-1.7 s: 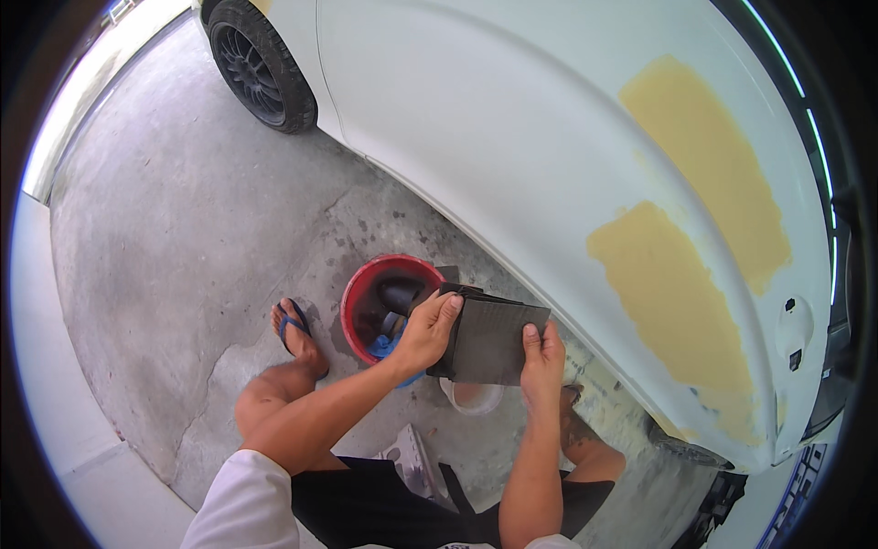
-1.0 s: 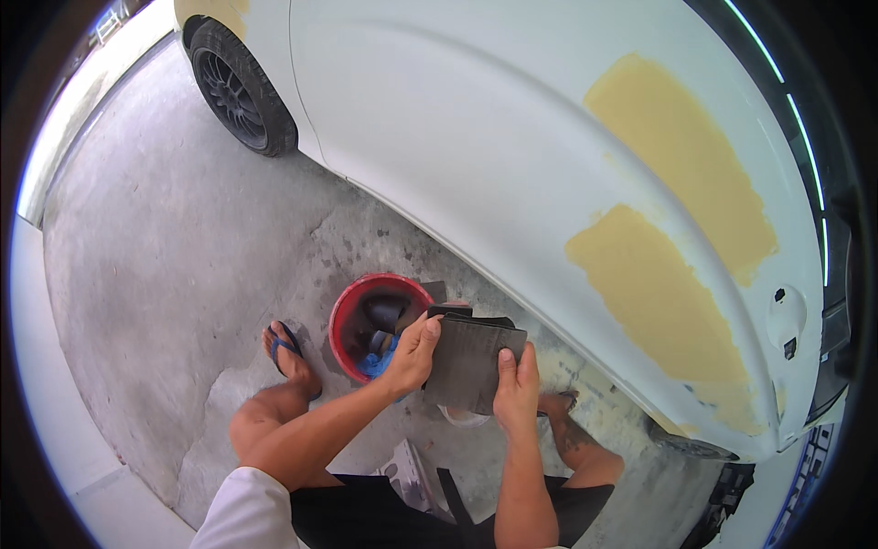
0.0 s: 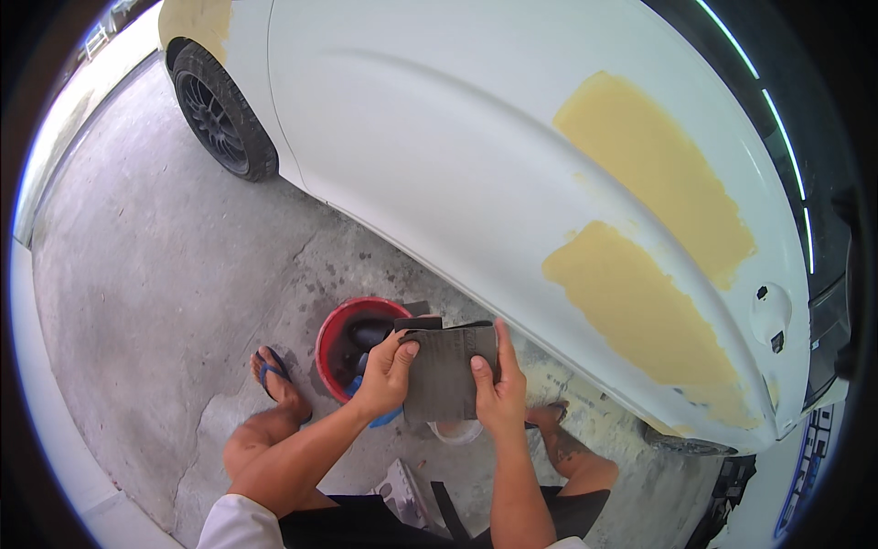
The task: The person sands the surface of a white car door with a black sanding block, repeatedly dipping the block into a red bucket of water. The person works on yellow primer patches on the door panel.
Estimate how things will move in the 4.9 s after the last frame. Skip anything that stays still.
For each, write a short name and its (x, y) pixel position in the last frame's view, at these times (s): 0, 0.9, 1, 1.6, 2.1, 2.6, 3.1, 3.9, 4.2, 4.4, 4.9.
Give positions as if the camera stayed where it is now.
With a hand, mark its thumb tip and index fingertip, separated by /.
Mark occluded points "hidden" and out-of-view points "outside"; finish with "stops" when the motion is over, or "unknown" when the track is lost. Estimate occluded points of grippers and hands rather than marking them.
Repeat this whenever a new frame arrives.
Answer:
black sanding block: (418, 327) (411, 348) (413, 350) (441, 356) (423, 364) (434, 385) (436, 375) (421, 378) (459, 427) (453, 439) (405, 366)
gray sandpaper sheet: (449, 372) (485, 356) (482, 359) (468, 346) (456, 350) (460, 366) (461, 359) hidden hidden hidden hidden
blue cloth: (383, 413) (383, 413) (383, 413) (383, 413) (383, 413) (383, 413) (383, 413) (383, 413) (383, 413) (389, 387) (383, 388)
left hand: (415, 344)/(430, 333) (414, 330)/(404, 296) (417, 335)/(399, 294) (449, 359)/(437, 309) (442, 346)/(421, 319) (433, 355)/(426, 331) (437, 366)/(441, 327) (423, 348)/(420, 332) (419, 364)/(406, 357) (382, 386)/(364, 371) (376, 387)/(371, 387)
right hand: (477, 355)/(479, 336) (508, 359)/(504, 359) (506, 360)/(503, 361) (456, 363)/(449, 356) (444, 367)/(440, 347) (445, 385)/(451, 362) (455, 379)/(463, 354) (409, 395)/(422, 379) (452, 420)/(460, 414) (451, 426)/(451, 427) (394, 353)/(402, 357)

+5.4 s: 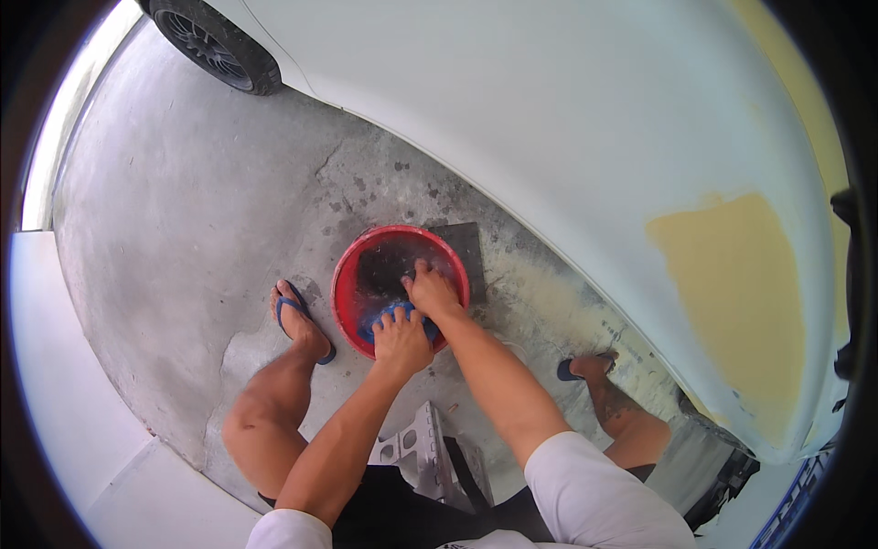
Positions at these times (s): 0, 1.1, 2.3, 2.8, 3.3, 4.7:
black sanding block: (412, 279) (482, 369) (467, 366) (713, 297) hidden (837, 260)
small white plastic tub: hidden (493, 352) (480, 353) (475, 361) stops
left hand: (419, 343)/(407, 319) (466, 367)/(456, 337) (455, 365)/(450, 336) (460, 361)/(468, 335) (429, 319)/(438, 279) (460, 253)/(472, 190)
right hand: (404, 281)/(423, 261) (467, 349)/(474, 339) (457, 347)/(455, 343) (681, 318)/(702, 291) unknown

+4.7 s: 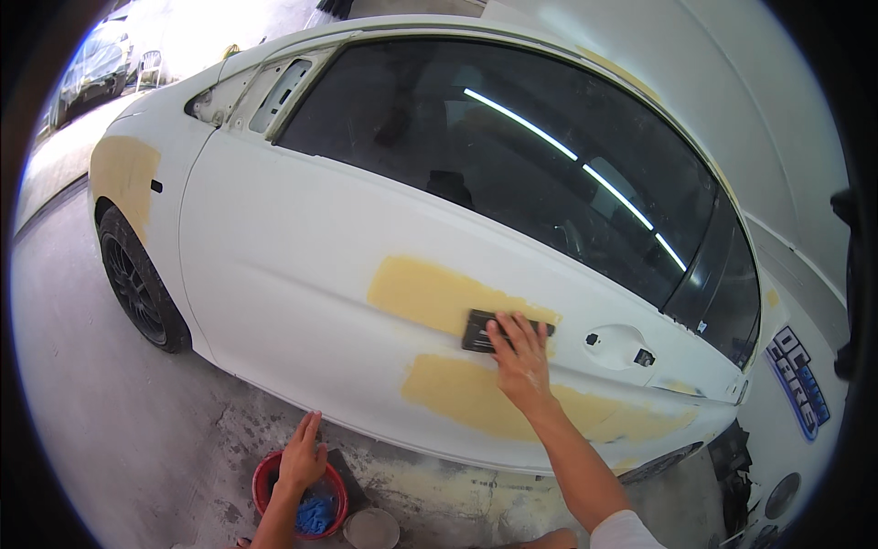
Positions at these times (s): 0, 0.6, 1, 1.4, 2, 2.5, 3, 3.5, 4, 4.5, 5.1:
black sanding block: (502, 332) (403, 289) (445, 299) (462, 304) (430, 304) (489, 323) (522, 334) (533, 343) (529, 322) (461, 299) (402, 299)
left hand: (324, 447)/(319, 411) (318, 442)/(312, 410) (315, 440)/(313, 419) (315, 452)/(314, 433) (319, 447)/(321, 435) (326, 453)/(330, 443) (318, 455)/(321, 444) (316, 460)/(320, 452) (318, 460)/(320, 448) (312, 463)/(313, 451) (322, 467)/(325, 458)
right hand: (488, 347)/(479, 316) (434, 320)/(404, 295) (469, 334)/(449, 312) (471, 333)/(440, 312) (455, 336)/(418, 319) (487, 344)/(453, 328) (503, 343)/(474, 327) (514, 345)/(495, 325) (498, 329)/(496, 305) (451, 314)/(452, 283) (415, 328)/(408, 300)

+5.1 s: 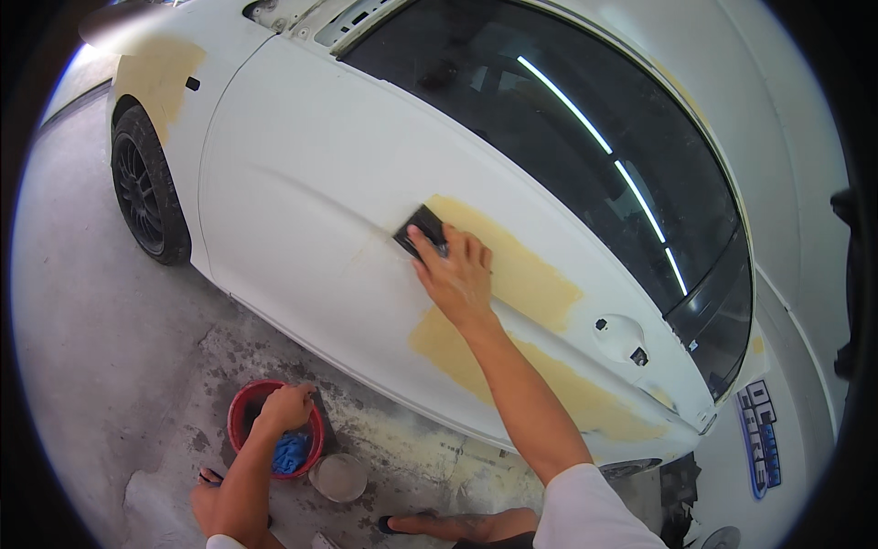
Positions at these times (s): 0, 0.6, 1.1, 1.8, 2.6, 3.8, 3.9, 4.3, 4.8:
black sanding block: (432, 242) (556, 320) (547, 310) (487, 263) (433, 227) (513, 279) (440, 232) (449, 246) (427, 237)
left hand: (307, 402)/(310, 393) (296, 405)/(300, 392) (303, 396)/(304, 376) (297, 392)/(300, 374) (290, 394)/(291, 379) (299, 406)/(300, 386) (304, 407)/(305, 387) (297, 408)/(298, 390) (307, 411)/(307, 393)
right hand: (437, 274)/(439, 244) (522, 320)/(529, 295) (521, 312)/(515, 279) (487, 285)/(466, 255) (471, 272)/(430, 268) (507, 294)/(480, 288) (468, 275)/(441, 264) (473, 286)/(444, 275) (457, 282)/(425, 268)

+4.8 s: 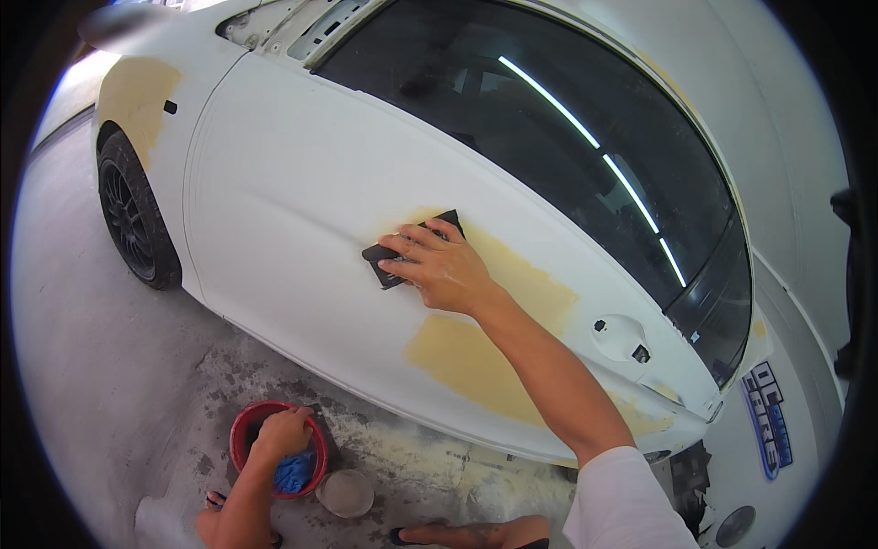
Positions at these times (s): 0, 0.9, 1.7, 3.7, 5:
black sanding block: (414, 248) (429, 245) (453, 262) (547, 328) (543, 326)
left hand: (308, 431)/(306, 412) (298, 427)/(296, 409) (282, 423)/(282, 405) (306, 434)/(302, 403) (307, 428)/(308, 409)
right hand: (448, 292)/(415, 281) (454, 288)/(429, 278) (465, 298)/(446, 283) (483, 315)/(484, 297) (489, 330)/(490, 317)

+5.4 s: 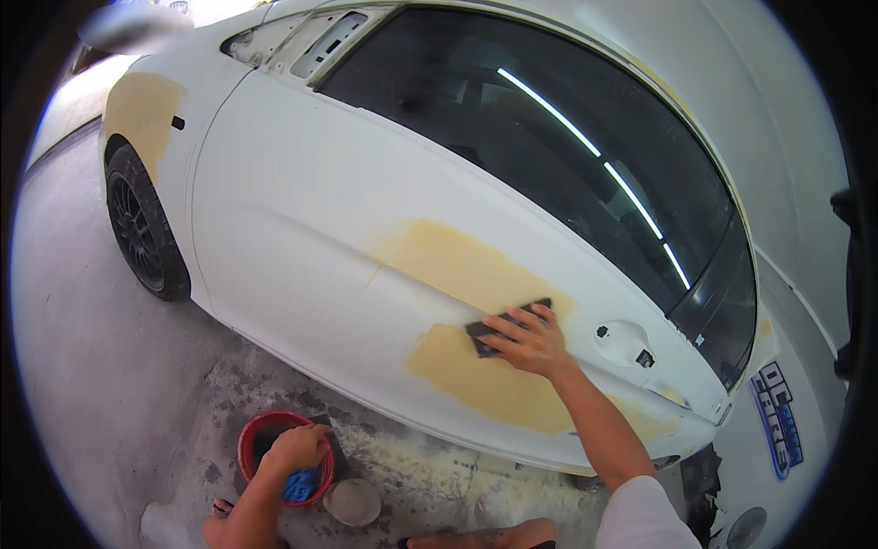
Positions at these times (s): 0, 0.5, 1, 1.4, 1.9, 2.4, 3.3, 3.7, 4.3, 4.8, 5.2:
black sanding block: (509, 327) (546, 335) (542, 334) (552, 336) (556, 330) (523, 308) (539, 314) (551, 329) (469, 269) (441, 257) (427, 254)
left hand: (322, 449)/(323, 430) (316, 452)/(315, 437) (309, 451)/(307, 432) (317, 447)/(318, 429) (309, 450)/(308, 431) (298, 453)/(295, 432) (300, 450)/(298, 429) (309, 456)/(306, 437) (311, 455)/(306, 437) (306, 444)/(303, 426) (297, 442)/(293, 423)
right hand: (482, 343)/(477, 333) (501, 345)/(498, 338) (504, 341)/(497, 338) (508, 346)/(503, 330) (512, 338)/(507, 317) (482, 319)/(487, 287) (496, 326)/(502, 291) (504, 333)/(511, 297) (475, 316)/(473, 280) (450, 303)/(440, 266) (438, 295)/(431, 259)

